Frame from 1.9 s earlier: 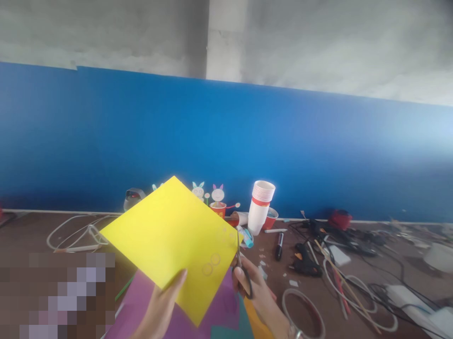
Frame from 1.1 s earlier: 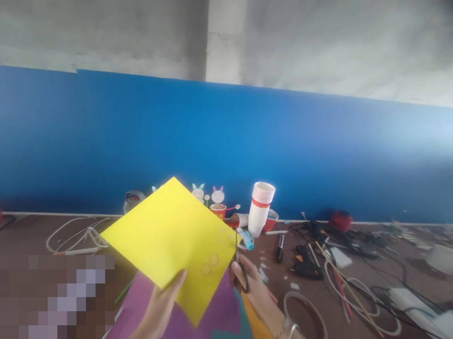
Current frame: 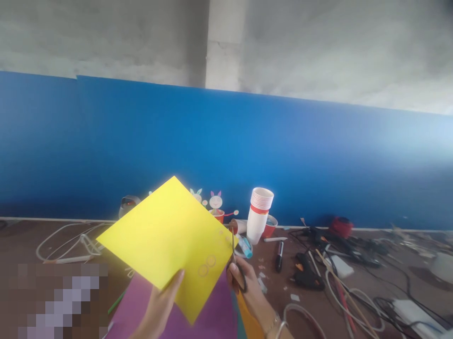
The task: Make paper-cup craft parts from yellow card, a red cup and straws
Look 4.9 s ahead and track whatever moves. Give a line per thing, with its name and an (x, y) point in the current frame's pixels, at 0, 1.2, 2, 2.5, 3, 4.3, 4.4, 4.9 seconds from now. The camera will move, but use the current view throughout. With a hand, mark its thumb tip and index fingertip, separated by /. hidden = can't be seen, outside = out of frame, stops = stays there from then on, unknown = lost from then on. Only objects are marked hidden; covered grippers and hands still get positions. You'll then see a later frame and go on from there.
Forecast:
large yellow card sheet: (173, 244) (178, 244) (185, 247) (198, 254) (201, 258) (188, 247) (186, 247) (181, 245)
black-handled scissors: (234, 258) (231, 277) (233, 278) (276, 276) (258, 278) (249, 260) (250, 253) (232, 279)
left hand: (183, 266)/(184, 262) (181, 265)/(176, 251) (182, 267)/(179, 253) (182, 268)/(180, 248) (185, 270)/(177, 244) (178, 263)/(179, 253) stops
right hand: (230, 262)/(231, 281) (230, 292)/(228, 292) (237, 299)/(234, 295) (283, 294)/(268, 286) (268, 301)/(257, 291) (253, 270)/(244, 268) (256, 265)/(246, 265) (236, 292)/(231, 295)

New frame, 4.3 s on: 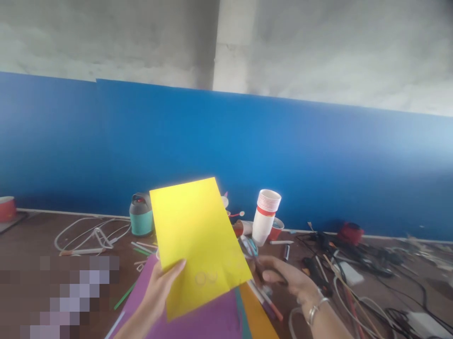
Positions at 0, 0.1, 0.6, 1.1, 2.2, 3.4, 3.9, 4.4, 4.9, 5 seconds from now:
large yellow card sheet: (196, 245) (194, 244) (188, 243) (191, 245) (191, 249) (180, 237) (201, 257) (226, 282) (228, 290) (228, 290)
black-handled scissors: (256, 261) (257, 254) (239, 278) (235, 276) (234, 279) (274, 256) (262, 258) (258, 258) stops
small yellow card piece: hidden hidden hidden hidden hidden (257, 250) (246, 256) (240, 258) (241, 262) (240, 261)
left hand: (186, 259)/(186, 250) (186, 259)/(186, 250) (186, 262)/(185, 251) (188, 264)/(185, 253) (188, 266)/(185, 253) (186, 270)/(186, 258) unknown
right hand: (260, 270)/(251, 268) (263, 266)/(252, 265) (243, 291)/(237, 294) (228, 281)/(228, 295) (224, 290)/(227, 298) (260, 256)/(263, 249) (253, 261)/(249, 251) (245, 263)/(243, 250) stops

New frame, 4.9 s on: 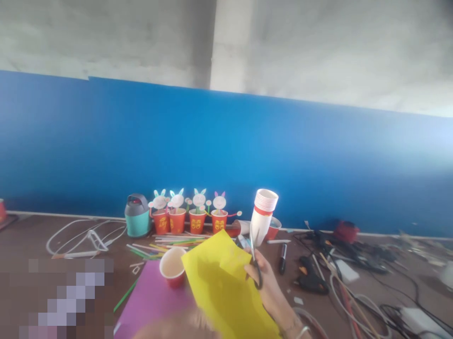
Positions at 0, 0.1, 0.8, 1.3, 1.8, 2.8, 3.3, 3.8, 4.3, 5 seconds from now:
black-handled scissors: (253, 258) (253, 258) (226, 254) (229, 251) stops
small yellow card piece: (238, 261) (237, 261) (216, 227) (219, 229) stops
left hand: (225, 311)/(222, 314) (224, 294)/(220, 301) (216, 236)/(212, 246) (223, 240)/(219, 249) stops
right hand: (243, 265)/(242, 253) (243, 265)/(240, 252) (216, 256)/(215, 259) (220, 252)/(217, 258) (221, 252)/(219, 260) (222, 252)/(220, 259) (222, 252)/(223, 261) stops

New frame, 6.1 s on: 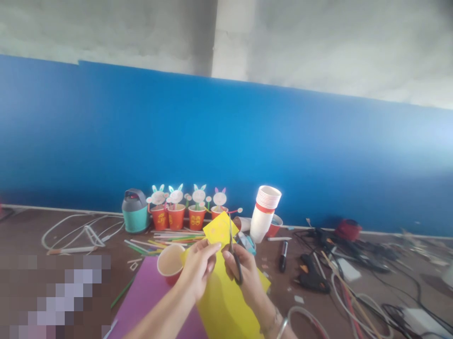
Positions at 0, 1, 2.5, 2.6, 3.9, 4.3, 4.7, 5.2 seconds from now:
black-handled scissors: (231, 248) (226, 252) (228, 251) (228, 251) (229, 252) (228, 252) (227, 253) (223, 255)
small yellow card piece: (220, 230) (213, 233) (213, 232) (213, 232) (212, 230) stops
left hand: (224, 242)/(221, 248) (222, 238)/(222, 237) (222, 236)/(222, 237) (221, 236)/(222, 237) (215, 237)/(211, 237) (215, 236)/(212, 239) (210, 239)/(205, 239) (219, 235)/(210, 241)
right hand: (223, 252)/(225, 262) (218, 256)/(219, 265) (220, 256)/(222, 265) (220, 256)/(223, 265) (221, 256)/(226, 266) (220, 257)/(226, 268) (219, 260)/(226, 270) (214, 260)/(219, 269)

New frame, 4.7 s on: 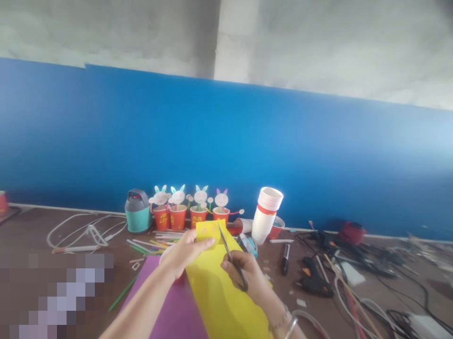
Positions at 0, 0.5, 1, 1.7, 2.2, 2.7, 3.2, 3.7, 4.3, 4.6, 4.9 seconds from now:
left hand: (212, 240)/(207, 239) (221, 236)/(212, 242) (223, 238)/(221, 238) (216, 236)/(209, 233) (216, 235)/(207, 235) (224, 238)/(219, 247) (223, 238)/(219, 246) (223, 237)/(218, 245) (220, 238)/(214, 244) (216, 238)/(212, 237) (220, 232)/(218, 236)

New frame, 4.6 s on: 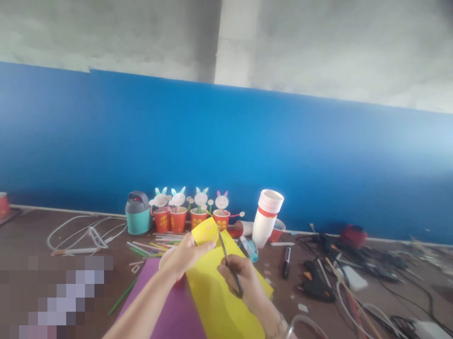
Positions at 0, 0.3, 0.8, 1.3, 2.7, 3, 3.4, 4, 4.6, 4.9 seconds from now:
left hand: (216, 241)/(212, 240) (220, 235)/(218, 239) (221, 238)/(220, 236) (223, 241)/(224, 241) (208, 244)/(202, 240) (223, 241)/(219, 237) (215, 239)/(212, 247) (221, 241)/(214, 253) (219, 239)/(213, 250) (219, 239)/(214, 245)

